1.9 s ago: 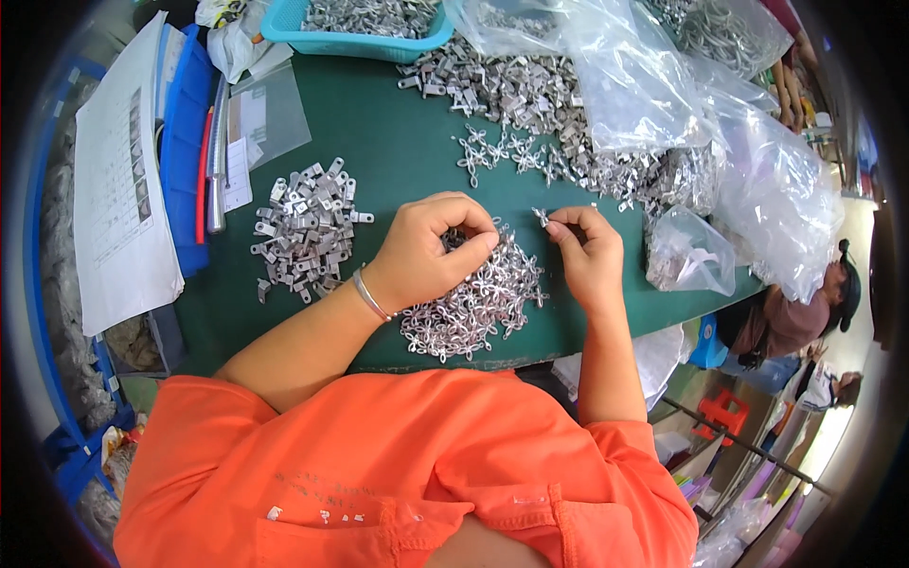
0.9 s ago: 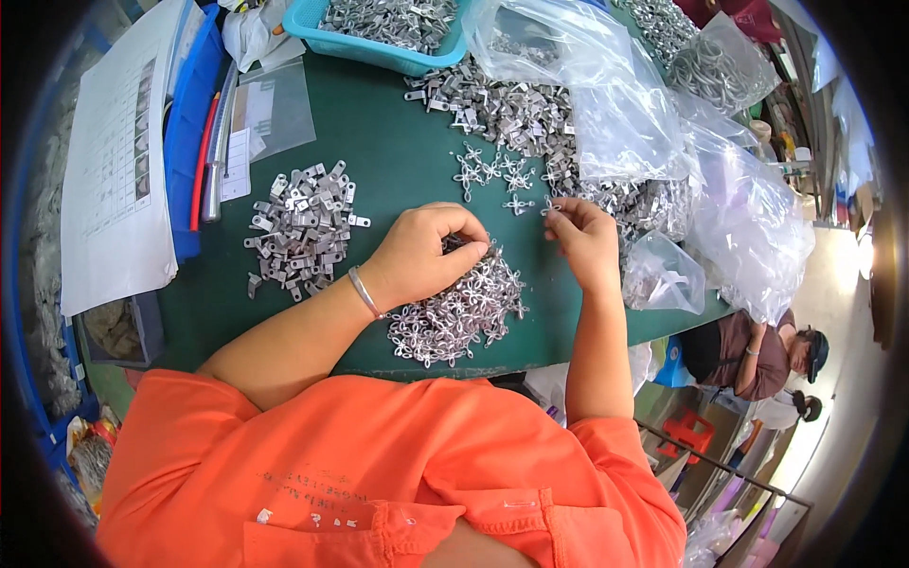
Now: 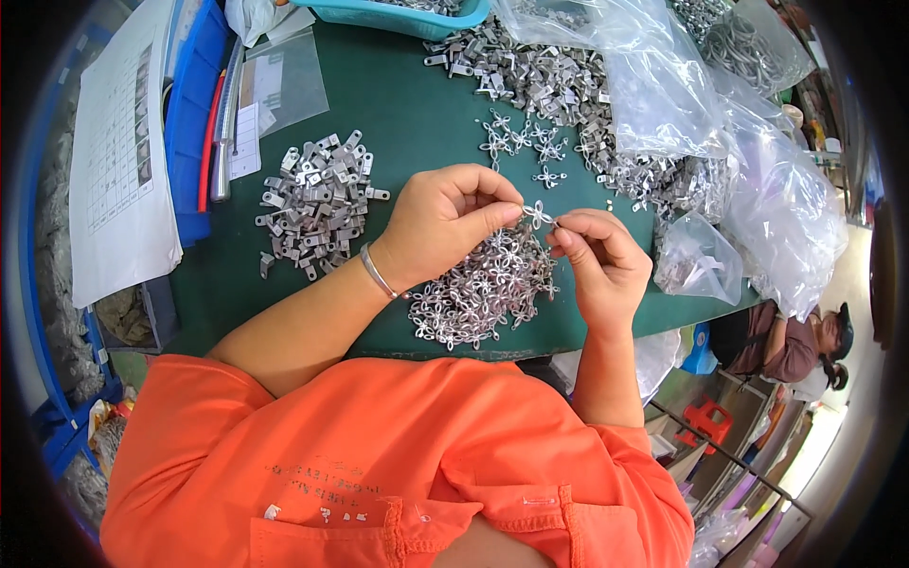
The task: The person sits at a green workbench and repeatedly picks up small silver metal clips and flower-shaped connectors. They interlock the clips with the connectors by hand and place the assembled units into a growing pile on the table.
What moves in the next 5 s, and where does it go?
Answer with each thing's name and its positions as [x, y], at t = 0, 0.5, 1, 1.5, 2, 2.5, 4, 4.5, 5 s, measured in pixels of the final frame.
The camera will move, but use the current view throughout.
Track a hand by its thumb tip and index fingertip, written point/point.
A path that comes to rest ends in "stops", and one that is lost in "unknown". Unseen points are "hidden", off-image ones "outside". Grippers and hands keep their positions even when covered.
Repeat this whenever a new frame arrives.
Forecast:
silver flower-shaped connector: [548, 177] [548, 177] [548, 177] [542, 185] [545, 205] hidden hidden hidden hidden
silver flower-shaped connector: [548, 145] [548, 145] [548, 145] [548, 145] [548, 145] [563, 158] hidden hidden hidden
left hand: [511, 209]/[516, 200] [508, 206]/[517, 187] [507, 222]/[512, 212] [500, 216]/[511, 191] [498, 207]/[511, 188] [503, 210]/[510, 197] [510, 210]/[511, 201] [482, 211]/[491, 184] [470, 203]/[480, 181]
right hand: [562, 231]/[562, 223] [564, 237]/[576, 231] [573, 237]/[574, 238] [564, 203]/[567, 198] [544, 206]/[553, 187] [562, 166]/[573, 142] [555, 162]/[569, 155] [545, 165]/[548, 156] [548, 182]/[552, 162]

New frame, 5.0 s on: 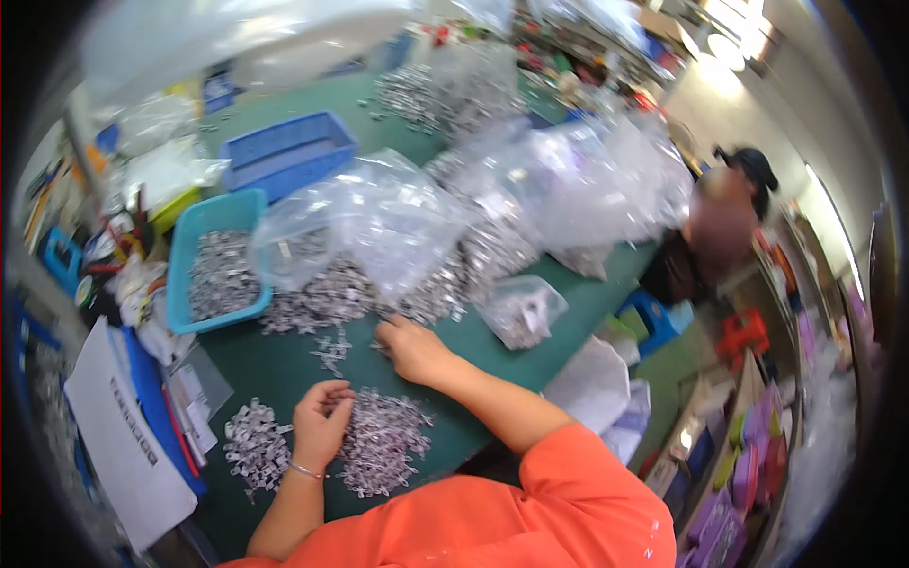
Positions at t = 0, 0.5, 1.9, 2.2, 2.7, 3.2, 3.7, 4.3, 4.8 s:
left hand: [347, 402]/[343, 385] [318, 389]/[317, 374] [351, 402]/[346, 383] [355, 399]/[342, 373] [348, 399]/[334, 373] [300, 378]/[302, 370] [296, 371]/[292, 349] [296, 371]/[296, 351] [296, 370]/[299, 358]
right hand: [390, 351]/[382, 337] [360, 349]/[364, 344] [370, 347]/[368, 337] [373, 359]/[370, 350] [377, 356]/[376, 349] [335, 380]/[333, 376] [322, 387]/[319, 381] [323, 389]/[323, 380] [330, 390]/[329, 382]

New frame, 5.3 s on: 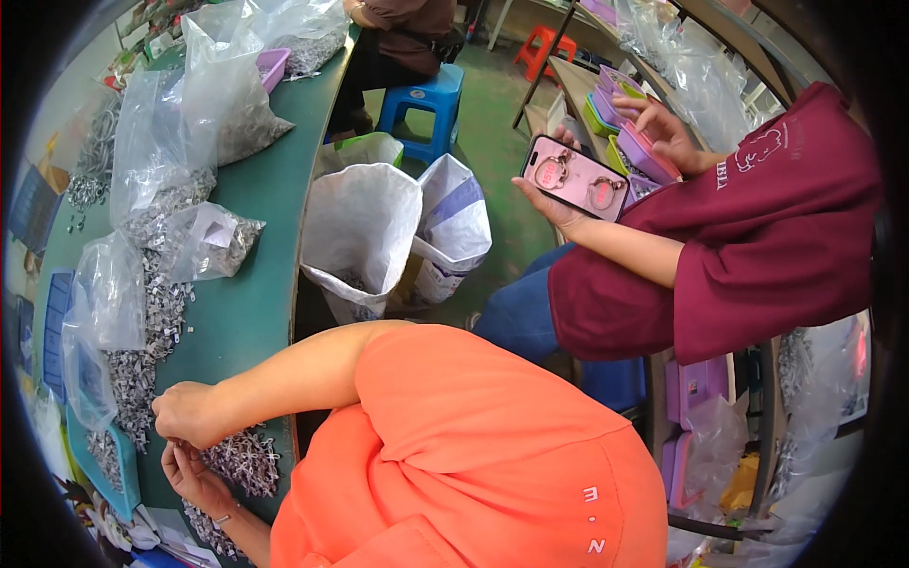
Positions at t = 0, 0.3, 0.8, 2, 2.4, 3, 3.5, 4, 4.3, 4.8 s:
right hand: [188, 442]/[183, 437] [187, 440]/[183, 434] [191, 437]/[189, 430] [187, 447]/[186, 439] [178, 453]/[174, 445] [172, 448]/[172, 441] [181, 460]/[178, 452] [182, 456]/[179, 444] [185, 451]/[180, 441] [187, 437]/[179, 433]

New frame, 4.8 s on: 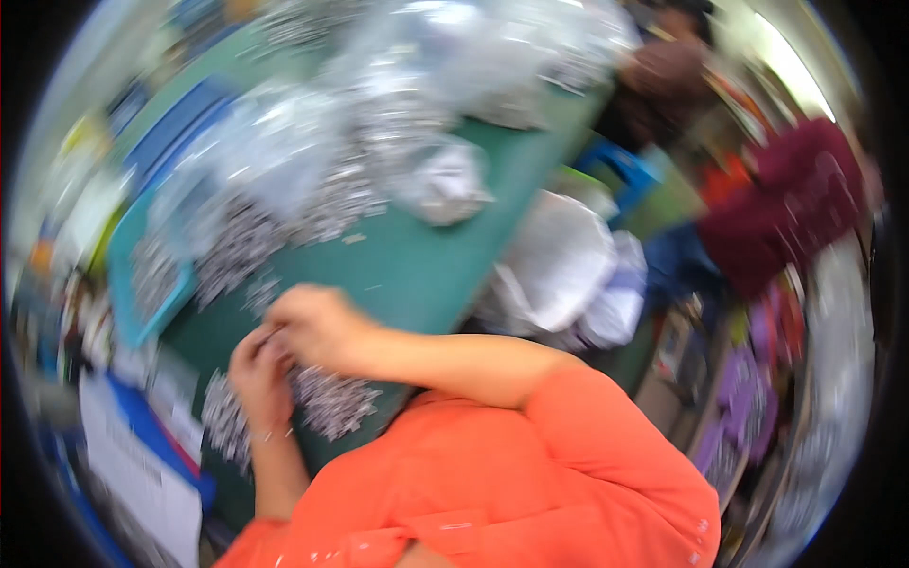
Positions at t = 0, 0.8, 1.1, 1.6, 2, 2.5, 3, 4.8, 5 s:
silver flower-shaped connector: hidden [284, 322] [288, 320] [293, 313] [294, 315] [301, 317] [278, 333] [299, 325] [303, 323]
left hand: [270, 344]/[267, 327] [271, 330]/[270, 315] [272, 330]/[275, 319] [275, 332]/[279, 319] [282, 333]/[283, 321] [283, 334]/[285, 323] [268, 335]/[269, 324] [290, 341]/[289, 329] [290, 341]/[292, 331]
right hand: [283, 334]/[276, 325] [297, 323]/[286, 304] [303, 313]/[299, 306] [312, 303]/[304, 295] [311, 307]/[303, 294] [318, 305]/[315, 301] [334, 283]/[334, 276] [314, 313]/[307, 303] [321, 312]/[318, 308]

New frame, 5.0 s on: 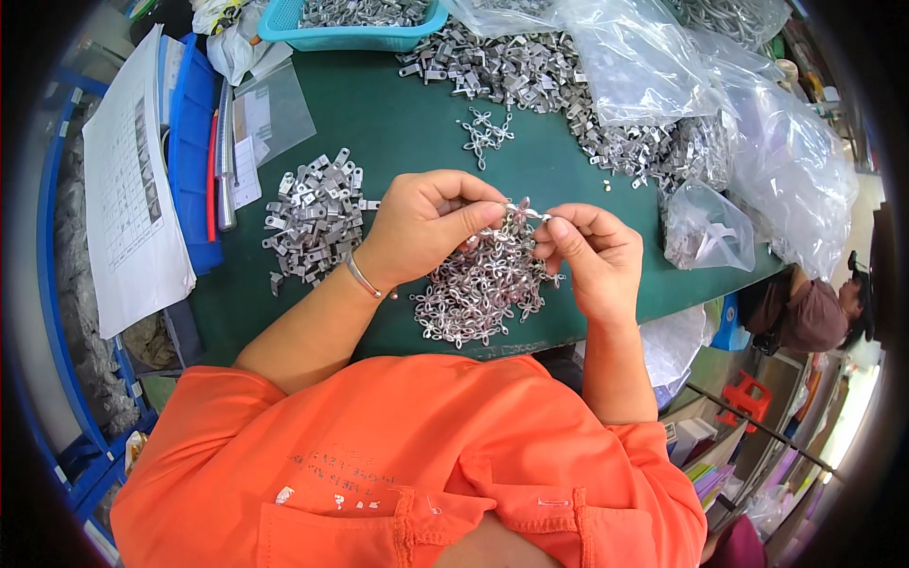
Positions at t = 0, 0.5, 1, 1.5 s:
silver flower-shaped connector: [524, 210] [519, 219] [496, 186] [512, 213]
left hand: [495, 211]/[503, 204] [497, 211]/[497, 212] [485, 199]/[493, 166] [498, 226]/[509, 177]
right hand: [554, 222]/[548, 211] [555, 217]/[543, 228] [541, 238]/[542, 216] [530, 223]/[537, 201]

